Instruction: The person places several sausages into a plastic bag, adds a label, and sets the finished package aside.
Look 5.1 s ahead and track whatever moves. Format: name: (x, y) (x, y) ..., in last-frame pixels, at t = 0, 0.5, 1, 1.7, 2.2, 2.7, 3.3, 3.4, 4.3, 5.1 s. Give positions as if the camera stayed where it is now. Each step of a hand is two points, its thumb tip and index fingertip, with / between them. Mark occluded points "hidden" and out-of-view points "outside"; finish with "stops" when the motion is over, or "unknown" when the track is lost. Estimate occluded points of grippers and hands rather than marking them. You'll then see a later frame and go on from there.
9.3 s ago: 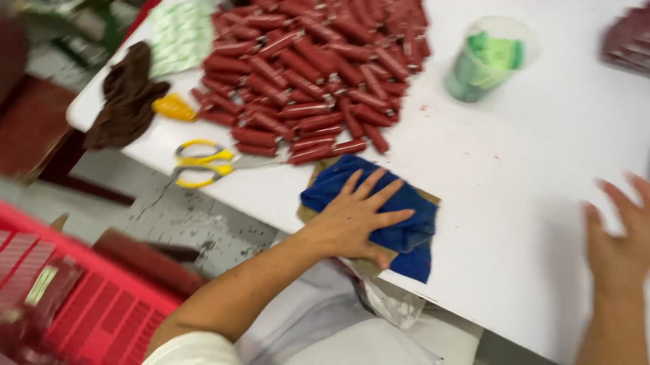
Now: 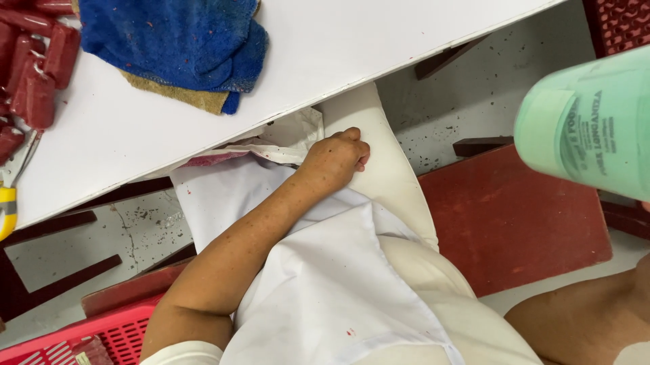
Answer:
left hand: (360, 170)/(356, 168) (125, 226)/(124, 239) (159, 244)/(156, 235) (268, 180)/(277, 169) (265, 182)/(272, 172) (266, 185)/(273, 173) (251, 171)/(260, 154) (251, 164)/(259, 153) (140, 178)/(151, 182) (171, 213)/(157, 212)

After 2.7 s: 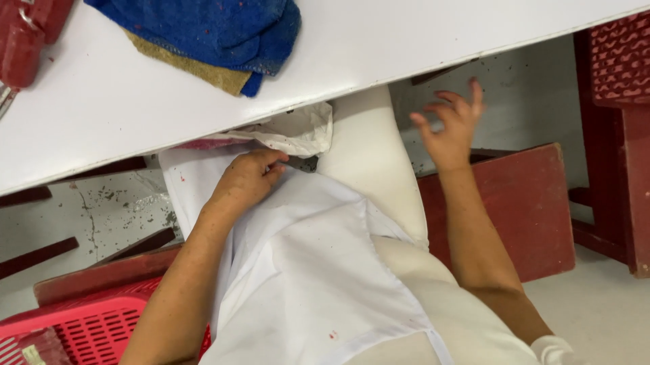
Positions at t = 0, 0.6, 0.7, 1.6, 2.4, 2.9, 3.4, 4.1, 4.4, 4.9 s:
left hand: (279, 169)/(286, 158) (262, 153)/(272, 137) (262, 146)/(271, 136) (169, 145)/(181, 151) (170, 190)/(151, 187) (181, 189)/(183, 192) (207, 151)/(206, 150) (187, 190)/(180, 202) (207, 202)/(196, 212) (186, 182)/(181, 190)
right hand: (423, 105)/(425, 105) (362, 151)/(352, 149) (339, 157)/(331, 156) (290, 154)/(290, 150) (300, 143)/(309, 142) (270, 173)/(269, 157) (373, 124)/(375, 108) (399, 209)/(392, 207) (394, 221)/(393, 223) (477, 189)/(447, 179)

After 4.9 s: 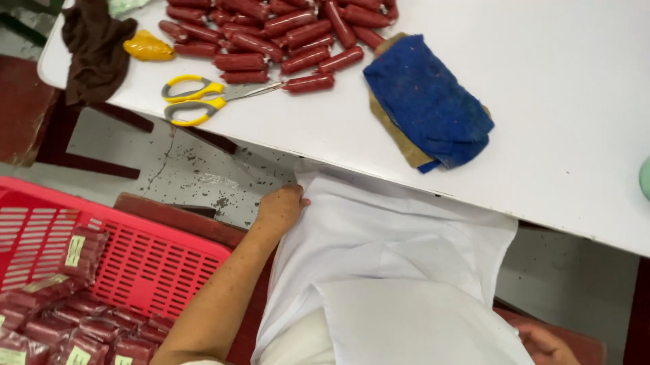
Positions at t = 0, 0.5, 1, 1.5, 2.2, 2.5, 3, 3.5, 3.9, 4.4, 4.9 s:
blue and tan cloth: (427, 103) (427, 103) (427, 103) (430, 100) (443, 156) (431, 137) stops
clear plastic bag: hidden hidden hidden (375, 149) (387, 199) (440, 155) (548, 66) (539, 95) (542, 90) (546, 90) (550, 89)
red sausage: (340, 61) (340, 61) (340, 61) (340, 61) (340, 61) (340, 61) (340, 61) (370, 54) (446, 43) (459, 90) (459, 90)
red sausage: (366, 17) (366, 17) (366, 17) (366, 17) (366, 17) (366, 17) (366, 17) (366, 17) (366, 17) (378, 16) (460, 75)
left hand: (308, 200)/(297, 203) (147, 51)/(151, 47) (144, 12)/(145, 12) (365, 139)/(358, 144) (383, 191)/(379, 198) (400, 211)/(385, 209) (489, 156)/(505, 119) (370, 63)/(377, 42) (438, 47)/(445, 25) (390, 20)/(403, 11) (444, 67)/(457, 59)
right hand: (545, 344)/(515, 320) (473, 242)/(464, 235) (462, 268)/(454, 251) (385, 145)/(419, 77) (481, 102)/(444, 82) (455, 204)/(433, 109) (554, 81)/(634, 42) (536, 108)/(599, 64) (503, 139)/(507, 129) (529, 130)/(534, 124) (519, 131)/(522, 114)

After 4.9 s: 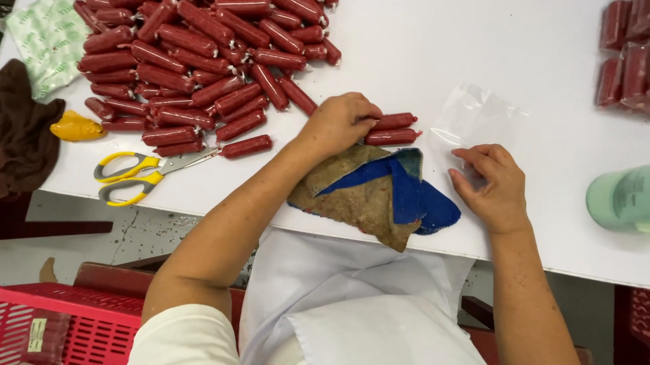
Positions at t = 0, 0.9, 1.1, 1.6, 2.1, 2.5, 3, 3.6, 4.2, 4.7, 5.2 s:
clear plastic bag: (479, 127) (479, 127) (479, 127) (479, 127) (479, 127) (479, 127) (479, 127) (479, 127) (481, 131) (494, 109) (537, 160)
red sausage: (391, 137) (391, 137) (391, 137) (391, 137) (391, 137) (391, 137) (391, 137) (391, 137) (403, 123) (452, 198) (442, 213)
red sausage: (390, 122) (389, 120) (389, 120) (389, 120) (389, 120) (389, 120) (389, 120) (389, 120) (400, 111) (446, 188) (437, 203)
red sausage: (246, 147) (254, 142) (347, 106) (388, 105) (388, 105) (388, 105) (388, 105) (388, 105) (401, 97) (436, 174) (432, 194)
red sausage: hidden hidden hidden hidden hidden hidden (246, 72) (400, 108) (405, 101) (451, 179) (443, 200)
left hand: (368, 122)/(381, 111) (264, 140)/(270, 118) (331, 120)/(339, 86) (237, 116)/(243, 103) (263, 97)/(274, 81) (209, 78)/(226, 78) (238, 92)/(248, 89) (390, 117)/(404, 98) (400, 135)/(420, 109) (439, 217)/(459, 151) (443, 226)/(459, 178)
right hand: (455, 171)/(455, 155) (462, 190)/(449, 177) (461, 186)/(450, 176) (460, 187)/(452, 177) (461, 187)/(451, 178) (460, 188)/(452, 177) (457, 189)/(449, 179) (457, 189)/(450, 178) (459, 188)/(448, 179) (456, 169)/(458, 137) (478, 216)/(469, 168)

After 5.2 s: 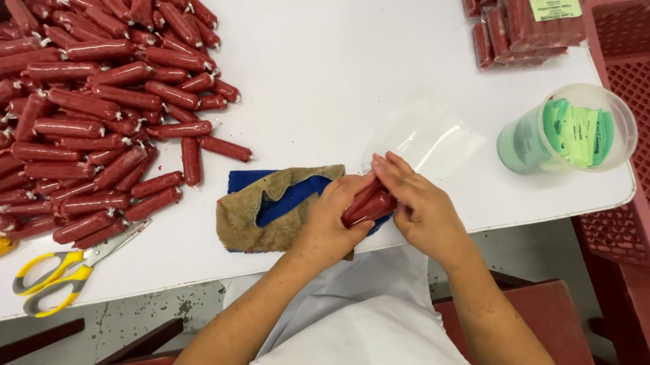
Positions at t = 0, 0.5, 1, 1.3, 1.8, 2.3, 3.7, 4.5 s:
clear plastic bag: (425, 140) (435, 143) (390, 161) (376, 150) (354, 161) (348, 157) (349, 157) (370, 147)
red sausage: (372, 211) (373, 191) (395, 170) (388, 171) (380, 172) (367, 175) (373, 173) (389, 163)
red sausage: (366, 203) hidden hidden hidden (373, 162) (361, 164) (363, 163) (382, 151)
red sausage: (361, 195) (371, 172) (383, 149) (373, 140) (349, 144) (349, 133) (348, 132) (354, 124)
red sausage: (366, 200) hidden hidden hidden (367, 157) (358, 147) (360, 146) (373, 130)
red sausage: hidden hidden hidden hidden hidden hidden (306, 175) (359, 154)
left hand: (375, 223)/(371, 176) (402, 202)/(391, 168) (384, 196)/(375, 143) (372, 177)/(367, 133) (369, 176)/(364, 166) (303, 183)/(318, 175) (299, 182)/(295, 166) (330, 172)/(336, 169)
right hand: (400, 205)/(372, 166) (393, 210)/(381, 164) (364, 218)/(346, 182) (393, 192)/(385, 167) (393, 155)/(392, 134) (385, 158)/(379, 143) (392, 156)/(385, 134) (417, 106)/(388, 85)

